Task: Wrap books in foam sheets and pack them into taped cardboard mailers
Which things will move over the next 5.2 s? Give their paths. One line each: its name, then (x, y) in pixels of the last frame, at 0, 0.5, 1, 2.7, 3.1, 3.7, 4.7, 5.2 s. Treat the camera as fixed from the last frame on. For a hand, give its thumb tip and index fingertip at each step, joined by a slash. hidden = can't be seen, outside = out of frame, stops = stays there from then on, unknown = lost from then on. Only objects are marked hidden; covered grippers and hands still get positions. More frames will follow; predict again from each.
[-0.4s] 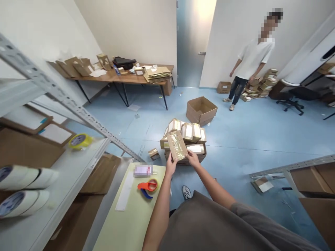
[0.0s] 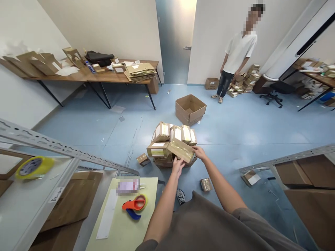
taped cardboard mailer: (181, 149) (187, 148) (185, 152) (190, 154) (190, 154) (190, 154) hidden hidden
orange and blue tape dispenser: (135, 206) (135, 206) (135, 206) (141, 202) (142, 204) hidden outside outside
left hand: (184, 157)/(180, 154) (186, 151)/(186, 149) (170, 153)/(171, 152) outside outside outside unknown
right hand: (192, 151)/(189, 147) (186, 149)/(187, 144) (186, 147)/(185, 143) (142, 214)/(145, 205) (142, 213)/(142, 208) unknown

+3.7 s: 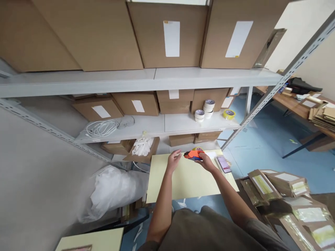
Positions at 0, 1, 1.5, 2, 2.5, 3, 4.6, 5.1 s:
orange and blue tape dispenser: hidden (174, 148) (187, 140) (188, 126) (183, 124) stops
small pink book: (77, 249) (77, 249) (77, 249) (77, 249) (77, 249) (77, 249) outside outside
left hand: (182, 154)/(182, 151) (165, 148)/(166, 149) (169, 135)/(171, 136) (165, 140)/(158, 133) (157, 153)/(155, 148) (153, 176)/(148, 170) outside outside

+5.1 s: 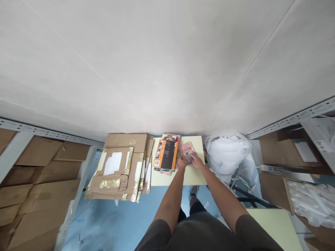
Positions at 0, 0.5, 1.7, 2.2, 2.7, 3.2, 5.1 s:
small pink book: (187, 152) (190, 156) outside outside outside outside (283, 230)
left hand: (188, 156)/(186, 155) (189, 160)/(185, 158) outside outside outside outside (275, 229)/(277, 220)
right hand: (192, 160)/(188, 155) (195, 161)/(196, 154) outside outside outside outside (287, 247)/(279, 238)

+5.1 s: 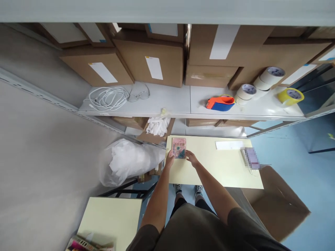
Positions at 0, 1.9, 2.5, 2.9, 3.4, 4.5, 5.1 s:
orange and blue tape dispenser: (220, 104) (215, 105) (214, 155) (232, 168) (241, 172) (238, 173) (238, 173)
left hand: (177, 154)/(175, 148) (187, 144)/(184, 136) (184, 157)/(183, 150) (192, 161)/(191, 154) (198, 161)/(197, 155) (102, 195)/(99, 190) (117, 167)/(115, 166)
right hand: (184, 152)/(184, 151) (218, 112)/(215, 106) (218, 162)/(215, 157) (235, 175)/(234, 170) (234, 165)/(234, 161) (126, 170)/(123, 163) (127, 164)/(124, 158)

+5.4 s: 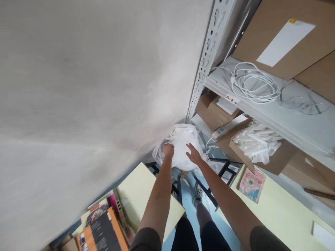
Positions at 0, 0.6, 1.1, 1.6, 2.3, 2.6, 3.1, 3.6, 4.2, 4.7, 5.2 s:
white foam sheet: hidden (169, 147) (173, 148) (168, 147) (183, 143) (191, 154) (239, 179) (288, 222) (266, 216) (267, 219) (260, 211)
left hand: (174, 146)/(174, 146) (164, 156)/(164, 157) (153, 155)/(153, 153) (160, 163)/(158, 164) (159, 162)/(160, 160) (182, 176)/(191, 176) (221, 198)/(233, 196) (288, 245)/(296, 247) (245, 234)/(251, 218) outside/(288, 242) (280, 245)/(272, 234)
right hand: (186, 152)/(185, 145) (173, 146)/(174, 134) (190, 140)/(186, 141) (171, 150)/(169, 146) (210, 147)/(209, 148) (248, 165)/(249, 162) outside unknown

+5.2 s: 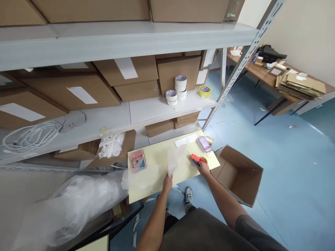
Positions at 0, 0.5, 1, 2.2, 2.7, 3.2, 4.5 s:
orange and blue tape dispenser: (198, 161) (199, 152) (201, 153) (199, 156) stops
small pink book: (137, 160) (137, 160) (137, 160) (137, 160) (136, 162) (133, 157) (142, 178)
white foam sheet: (166, 166) (171, 168) (167, 172) (174, 169) stops
left hand: (171, 173)/(172, 171) (180, 181)/(178, 171) (185, 171)/(180, 165) (148, 177)/(145, 170) (133, 166)/(133, 162) unknown
right hand: (197, 165)/(200, 164) (200, 154)/(200, 152) (195, 163)/(196, 153) (156, 168)/(154, 163) (141, 163)/(142, 163) (141, 159)/(142, 157) (144, 184)/(146, 180)

